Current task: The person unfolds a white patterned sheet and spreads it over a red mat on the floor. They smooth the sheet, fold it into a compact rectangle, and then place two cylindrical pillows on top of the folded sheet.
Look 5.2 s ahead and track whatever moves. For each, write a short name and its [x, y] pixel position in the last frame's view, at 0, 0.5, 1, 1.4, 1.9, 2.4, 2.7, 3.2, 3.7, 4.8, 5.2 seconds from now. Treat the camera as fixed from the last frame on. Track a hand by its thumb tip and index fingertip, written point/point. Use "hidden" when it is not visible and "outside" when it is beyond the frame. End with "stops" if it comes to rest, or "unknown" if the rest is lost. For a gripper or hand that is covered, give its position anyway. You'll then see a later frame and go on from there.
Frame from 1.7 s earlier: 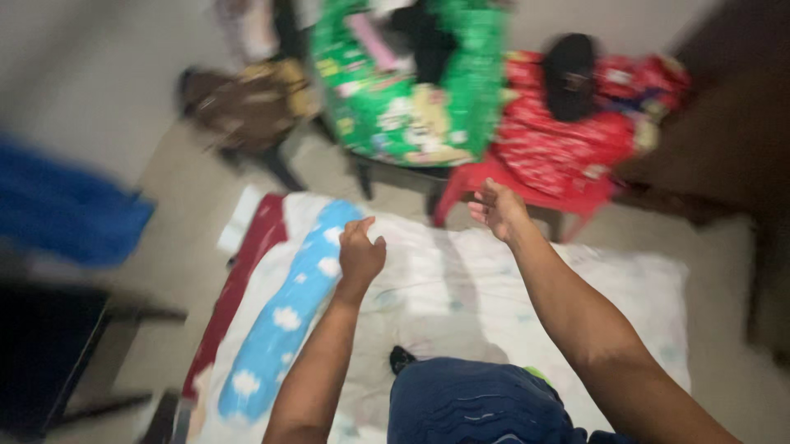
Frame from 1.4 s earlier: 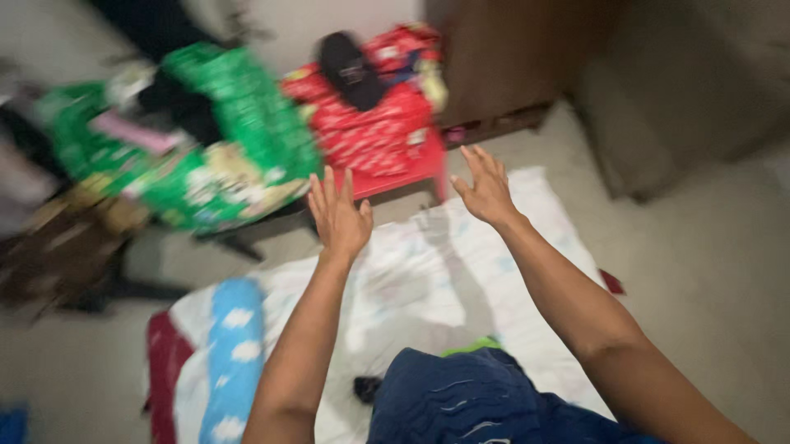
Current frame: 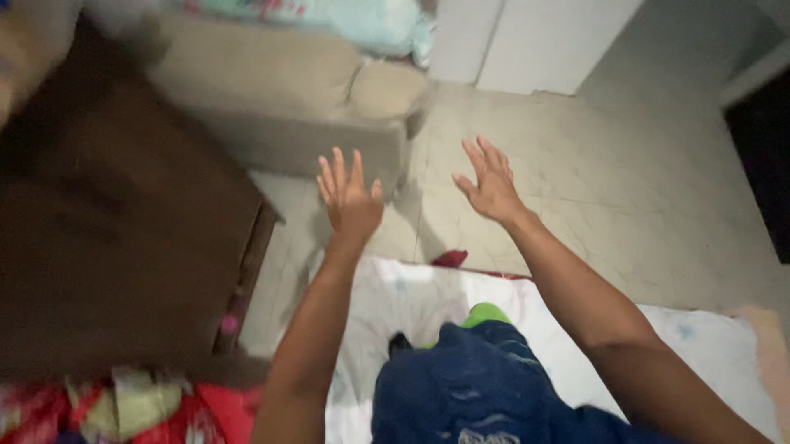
mint green floral bolster pillow: [315, 15] [315, 15] [315, 15] [315, 15] [315, 15] [315, 15] [315, 15] [315, 15] [315, 15] outside outside
left hand: [379, 186]/[357, 154] [461, 133]/[456, 97] [439, 143]/[427, 108] [420, 141]/[408, 109] [396, 122]/[380, 97] [371, 89]/[348, 73] [358, 82]/[333, 69] [330, 80]/[300, 72] [326, 85]/[299, 75] [375, 38]/[344, 61] [416, 16]/[404, 18]
right hand: [460, 180]/[471, 145] [541, 164]/[565, 136] [545, 158]/[567, 129] [516, 146]/[534, 116] [480, 103]/[492, 76] [435, 55]/[433, 33] [408, 49]/[400, 28] [361, 59]/[349, 44] [345, 77]/[336, 61] [324, 39]/[314, 47] [351, 14]/[330, 24]

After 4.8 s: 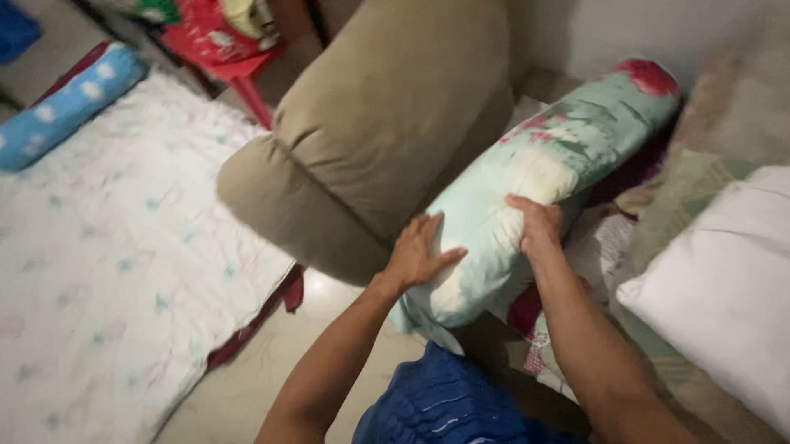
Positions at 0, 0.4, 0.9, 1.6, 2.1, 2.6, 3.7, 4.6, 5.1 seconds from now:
mint green floral bolster pillow: [537, 179] [451, 162] [251, 201] [131, 251] outside outside outside outside outside
left hand: [461, 256]/[437, 216] [323, 261]/[292, 237] [189, 315]/[187, 298] outside outside outside outside outside outside
right hand: [508, 200]/[517, 192] [393, 199]/[410, 182] [190, 244]/[194, 234] [131, 309]/[137, 286] [12, 187]/[19, 228] outside outside outside outside

